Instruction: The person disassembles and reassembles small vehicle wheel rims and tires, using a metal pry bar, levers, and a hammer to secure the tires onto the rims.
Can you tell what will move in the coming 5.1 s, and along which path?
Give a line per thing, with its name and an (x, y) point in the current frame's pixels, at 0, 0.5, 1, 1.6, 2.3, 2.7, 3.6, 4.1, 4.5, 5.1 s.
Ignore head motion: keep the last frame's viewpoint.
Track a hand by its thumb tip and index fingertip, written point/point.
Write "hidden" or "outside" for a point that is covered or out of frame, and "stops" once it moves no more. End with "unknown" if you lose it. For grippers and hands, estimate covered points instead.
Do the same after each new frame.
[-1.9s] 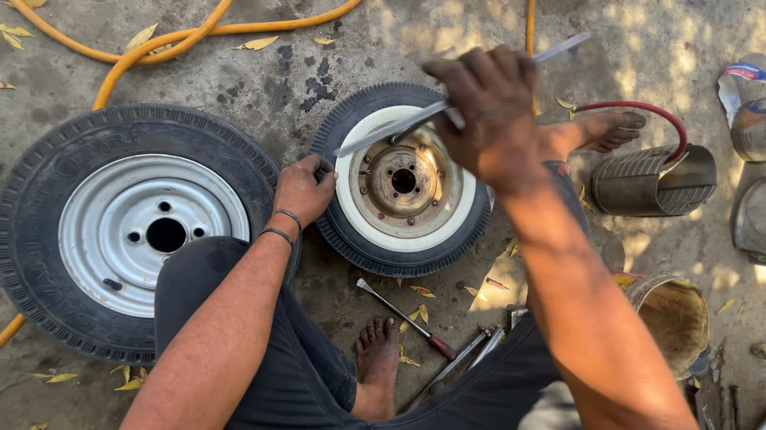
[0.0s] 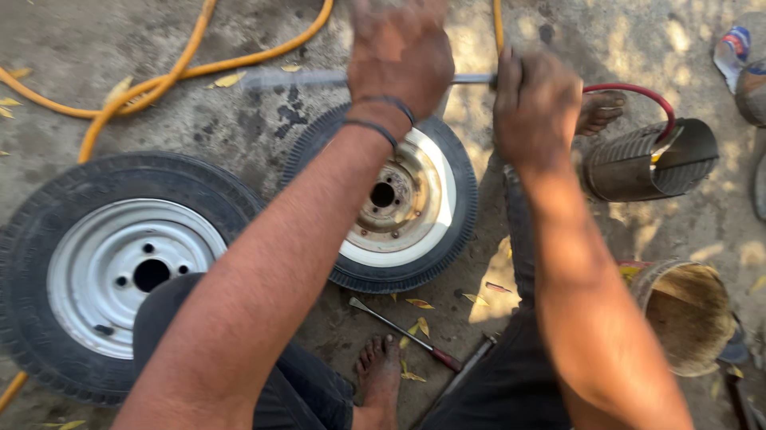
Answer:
metal T-handle socket wrench: (413, 80) (419, 101) (408, 110) (392, 91) (416, 89) (425, 86) (396, 92) (394, 93) (400, 78) (406, 92)
left hand: (437, 36)/(437, 29) (449, 82)/(481, 40) (436, 29)/(417, 43) (469, 60)/(465, 27) (467, 100)/outside (429, 79)/(408, 44) (462, 25)/(436, 20) (448, 19)/outside (413, 36)/outside (398, 214)/(404, 151)
right hand: (493, 61)/(492, 78) (516, 56)/(510, 58) (415, 193)/(413, 214) (498, 57)/(504, 36) (384, 162)/(371, 155) (474, 80)/(498, 30) (419, 128)/(452, 140) (406, 134)/(400, 157) (389, 139)/(370, 154) (404, 41)/(406, 6)

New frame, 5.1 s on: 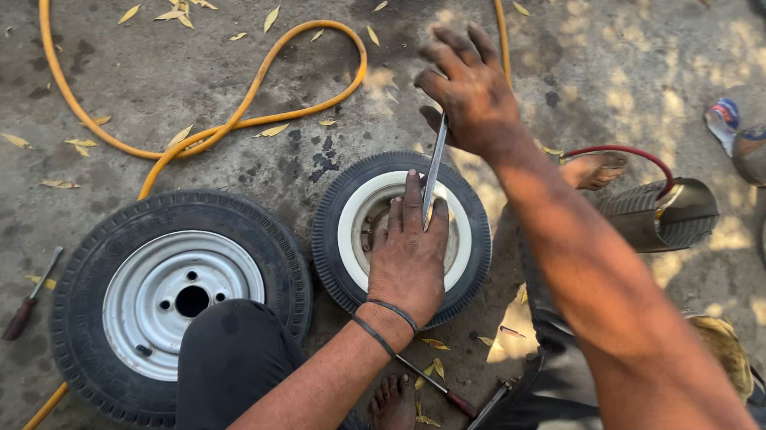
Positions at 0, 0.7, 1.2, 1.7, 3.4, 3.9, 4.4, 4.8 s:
metal T-handle socket wrench: (438, 149) (423, 147) (440, 139) (444, 141) hidden (500, 257) (472, 200) (488, 209)
left hand: (428, 253)/(436, 198) (353, 130)/(351, 129) (349, 83)/(351, 97) unknown
right hand: (436, 108)/(441, 83) (472, 95)/(485, 108) (499, 127)/(515, 140) (488, 169)/(515, 173) (505, 272)/(494, 252) (508, 296)/(507, 289) (486, 309)/(488, 292) (481, 306)/(485, 291)

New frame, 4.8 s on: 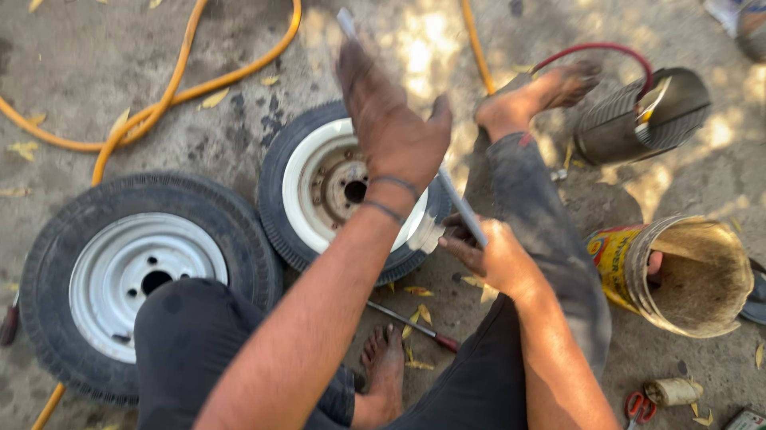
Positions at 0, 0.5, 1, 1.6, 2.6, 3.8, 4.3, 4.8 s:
metal T-handle socket wrench: (416, 134) (416, 128) (452, 146) (416, 135) (410, 147) (400, 142) (403, 128) (433, 130)
left hand: (443, 92)/(378, 49) (469, 144)/(456, 129) (458, 184)/(469, 166) (428, 157)/(441, 157) (446, 137)/(419, 148) unknown
right hand: (442, 243)/(447, 227) (440, 240)/(445, 225) (430, 243)/(438, 228) (429, 244)/(438, 226) (555, 102)/(522, 113) (483, 211)/(470, 239) (393, 191)/(380, 203) (445, 104)/(456, 61)

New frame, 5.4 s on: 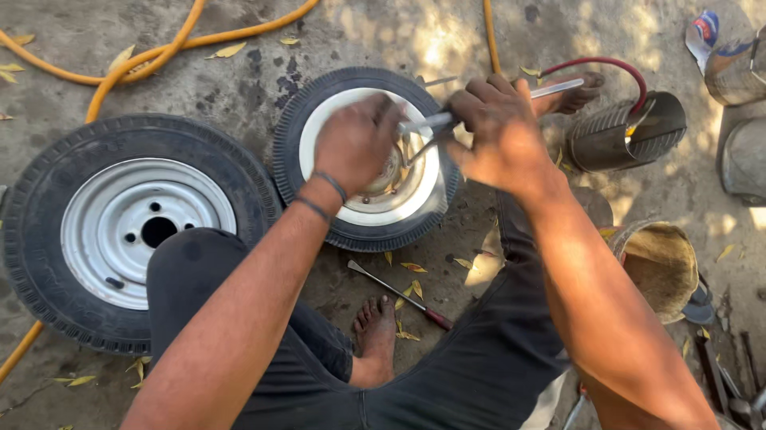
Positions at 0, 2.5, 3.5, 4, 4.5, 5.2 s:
metal T-handle socket wrench: (445, 121) hidden (307, 90) (317, 85) (326, 94) (347, 68)
left hand: (413, 112)/(397, 120) (394, 69)/(362, 21) (357, 94)/(362, 46) (350, 66)/outside (391, 98)/(356, 101) (393, 59)/(408, 4)
right hand: (450, 133)/(460, 110) (414, 213)/(417, 192) (414, 241)/(417, 227) (410, 240)/(415, 227) (453, 107)/(462, 100) (349, 138)/(334, 156)

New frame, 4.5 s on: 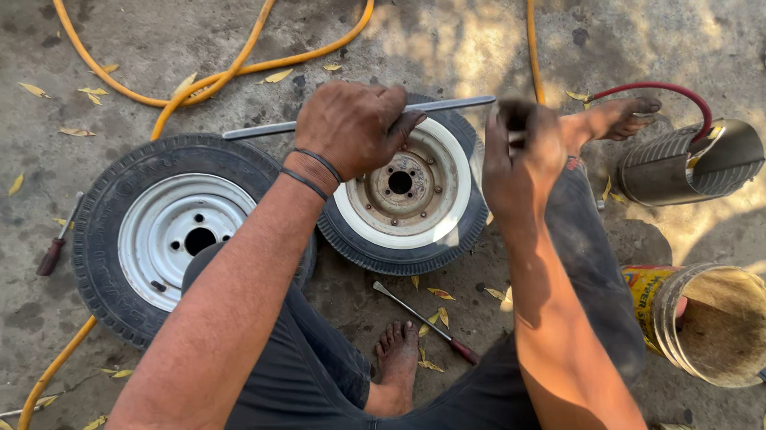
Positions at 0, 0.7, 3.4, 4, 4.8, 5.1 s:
metal T-handle socket wrench: (359, 118) (380, 94) (388, 118) (371, 98) (377, 98) (381, 102)
left hand: (422, 123)/(388, 126) (426, 85)/(442, 33) unknown
right hand: (485, 133)/(495, 126) (378, 161)/(363, 178) (412, 159)/(381, 179) (351, 58)/(379, 65) (422, 71)/(444, 87) (390, 120)/(414, 107)

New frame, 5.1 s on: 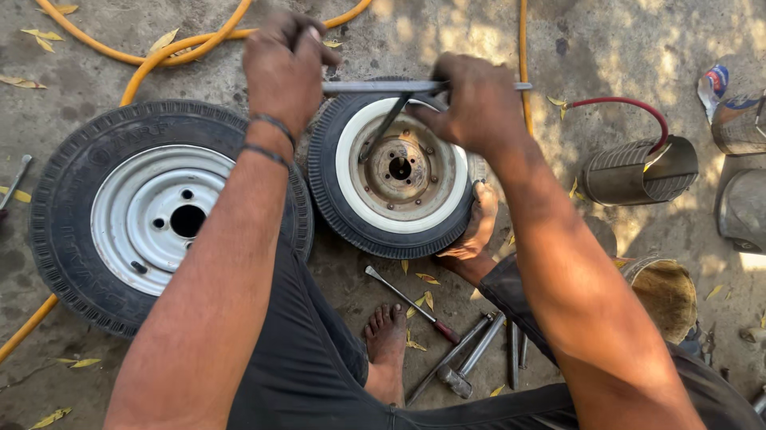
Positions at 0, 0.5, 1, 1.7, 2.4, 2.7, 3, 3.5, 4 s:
metal T-handle socket wrench: (407, 90) (504, 108) (517, 95) (495, 124) (488, 83) (494, 86) (489, 98) (471, 61) (484, 77)
left hand: (314, 32)/(323, 32) (315, 155)/(305, 149) (349, 162)/(342, 158) (535, 136)/(541, 114) (522, 89)/(508, 72) (511, 82)/(507, 36) (519, 110)/(518, 98) (507, 82)/(513, 67) (497, 87)/(526, 56)
right hand: (411, 109)/(436, 98) (495, 113)/(509, 114) (495, 117)/(515, 93) (585, 170)/(597, 112) (600, 174)/(604, 132) (593, 174)/(600, 136) (596, 171)/(601, 129) (588, 171)/(593, 135) (587, 172)/(591, 135)

